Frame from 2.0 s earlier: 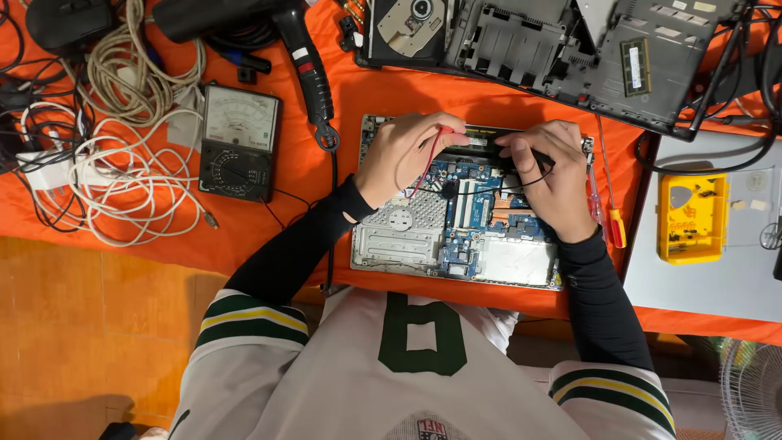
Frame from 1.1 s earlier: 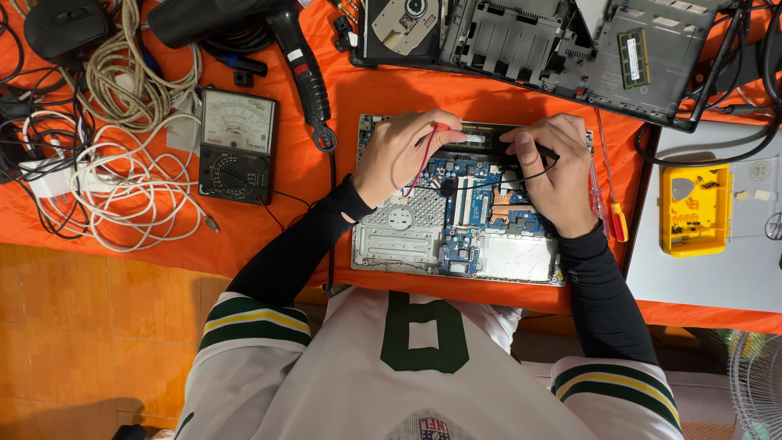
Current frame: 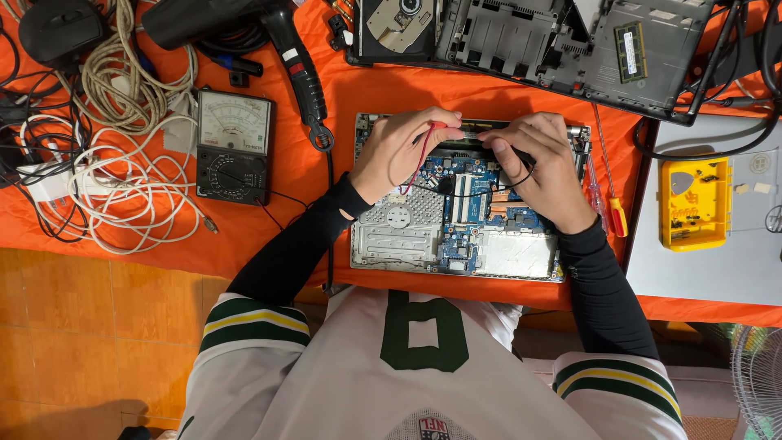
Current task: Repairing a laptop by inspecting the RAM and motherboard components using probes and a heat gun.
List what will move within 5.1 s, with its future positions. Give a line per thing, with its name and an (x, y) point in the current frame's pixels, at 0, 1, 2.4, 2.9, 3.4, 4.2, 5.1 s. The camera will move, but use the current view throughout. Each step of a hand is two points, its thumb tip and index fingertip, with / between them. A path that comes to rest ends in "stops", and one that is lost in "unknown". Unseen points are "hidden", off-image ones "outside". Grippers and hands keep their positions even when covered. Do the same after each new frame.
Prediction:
red multimeter probe: (437, 125) (436, 124) (441, 123) (439, 139) (489, 164) (238, 88) (147, 135)
black multimeter probe: (520, 154) (522, 153) (541, 144) (523, 128) (499, 144) (242, 85) (151, 119)
left hand: (450, 132)/(452, 119) (443, 130)/(449, 119) (450, 128)/(456, 121) (457, 138)/(462, 127) (479, 162)/(513, 150) (191, 80)/(185, 74) (67, 150)/(63, 96)
right hand: (491, 147)/(485, 139) (493, 145)/(487, 137) (521, 137)/(510, 134) (514, 149)/(517, 127) (511, 150)/(511, 119) (504, 144)/(505, 119) (496, 144)/(506, 114)

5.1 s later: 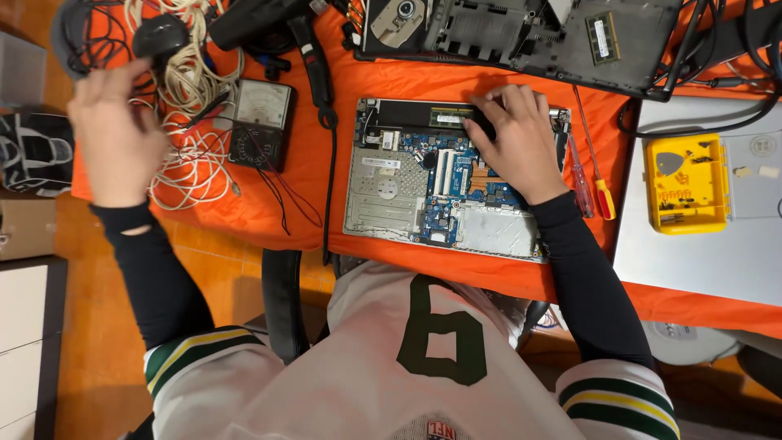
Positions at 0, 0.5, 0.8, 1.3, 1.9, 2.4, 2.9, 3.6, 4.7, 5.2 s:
green RAM stick: (450, 117) (446, 111) (448, 108) (449, 108) (450, 111) (449, 115) (447, 123) (440, 127) (446, 142) (442, 138)
left hand: (139, 121)/(142, 81) (430, 119)/(428, 92) (433, 119)/(427, 108) (428, 114)/(423, 105) (435, 132)/(435, 95) (435, 135)/(431, 99) (434, 145)/(430, 111) (427, 148)/(426, 115) (429, 164)/(428, 146) (429, 161)/(421, 119)
right hand: (467, 125)/(475, 100) (465, 117)/(472, 98) (469, 119)/(476, 107) (469, 125)/(478, 105) (463, 135)/(478, 105) (461, 141)/(474, 105) (465, 141)/(476, 109) (459, 151)/(469, 119) (463, 149)/(472, 138) (455, 161)/(467, 131)

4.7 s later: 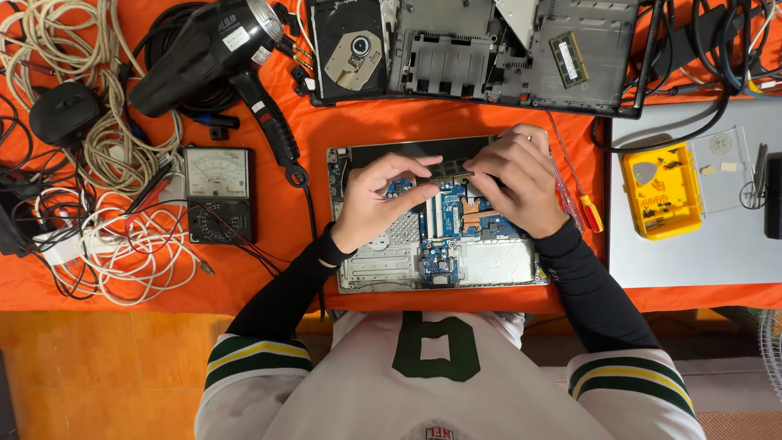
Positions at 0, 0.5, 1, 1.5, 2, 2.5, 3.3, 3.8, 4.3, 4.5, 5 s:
left hand: (430, 195)/(427, 177) (430, 194)/(417, 151) (431, 193)/(420, 154) (427, 185)/(424, 150) (427, 183)/(427, 164) (432, 194)/(428, 158) (433, 194)/(428, 156) (437, 198)/(429, 152) (437, 198)/(428, 156) (437, 198)/(428, 157) (438, 200)/(416, 153)
right hand: (465, 174)/(475, 165) (456, 187)/(468, 157) (456, 191)/(471, 160) (456, 189)/(468, 161) (459, 184)/(470, 164) (456, 190)/(469, 160) (455, 196)/(466, 164) (453, 203)/(466, 169) stops

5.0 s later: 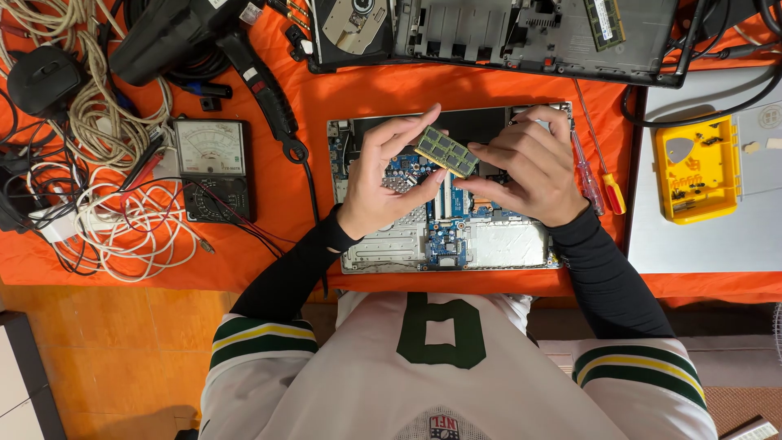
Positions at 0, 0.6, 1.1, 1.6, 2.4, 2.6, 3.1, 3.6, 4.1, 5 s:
green RAM stick: (446, 153) (444, 152) (444, 155) (440, 156) (442, 160) (443, 160) (383, 115) (81, 25) (8, 95) (342, 24)
black hair dryer: (200, 27) (200, 27) (200, 27) (200, 27) (200, 27) (200, 27) (200, 27) outside outside (628, 219)
left hand: (441, 178)/(416, 127) (440, 175)/(413, 131) (442, 176)/(416, 143) (432, 167)/(413, 125) (430, 163)/(428, 127) (434, 179)/(423, 123) (384, 136)/(377, 79) (87, 37)/(46, 3) (9, 105)/outside (337, 53)/outside
right hand: (458, 186)/(475, 152) (459, 187)/(472, 150) (459, 182)/(473, 148) (457, 183)/(467, 151) (454, 190)/(460, 158) (458, 186)/(471, 151) (460, 200)/(466, 140) (236, 42)/(252, 7) outside (557, 194)/(555, 191)

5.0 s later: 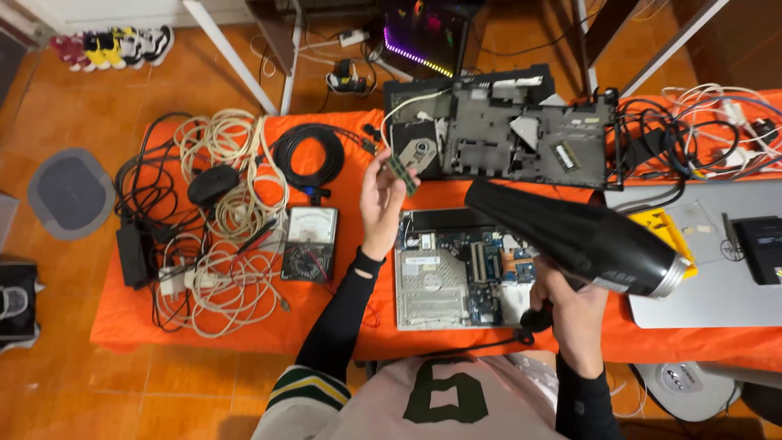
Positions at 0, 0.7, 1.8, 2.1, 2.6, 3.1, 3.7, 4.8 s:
green RAM stick: (401, 172) (421, 178) (439, 182) (445, 188) (440, 189) (439, 186) (436, 186) (442, 196)
black hair dryer: (580, 241) (587, 261) (556, 247) (560, 239) (569, 242) (555, 240) stops
left hand: (398, 183)/(388, 152) (422, 191)/(416, 157) (441, 199)/(445, 171) (448, 204)/(450, 177) (447, 200)/(443, 186) (435, 190)/(438, 179) (436, 194)/(433, 188) (437, 199)/(437, 190)
right hand: (544, 268)/(542, 267) (546, 281)/(545, 280) (526, 270)/(525, 269) (530, 266)/(531, 268) (537, 267)/(534, 265) (526, 266)/(529, 267) (524, 270)/(523, 272) (523, 268)/(527, 266)

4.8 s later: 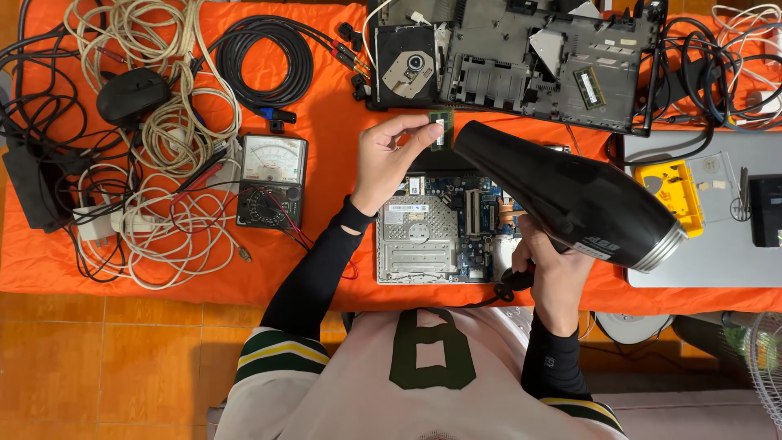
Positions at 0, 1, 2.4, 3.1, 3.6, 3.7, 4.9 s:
green RAM stick: (440, 130) (432, 136) (434, 128) (430, 122) (407, 108) (409, 109) (434, 117)
black hair dryer: (574, 200) (577, 205) (570, 207) (565, 209) (563, 211) (563, 211) (572, 211)
left hand: (434, 134)/(434, 122) (427, 127)/(431, 126) (424, 128)/(423, 126) (425, 130)/(425, 119) (413, 120)/(401, 80) (421, 126)/(404, 80) (421, 125)/(435, 91)
right hand: (524, 220)/(529, 218) (526, 228)/(525, 223) (521, 227)/(526, 224) (518, 231)/(518, 231) (517, 231)/(516, 233) (517, 230)/(516, 231) (525, 232)/(523, 231)

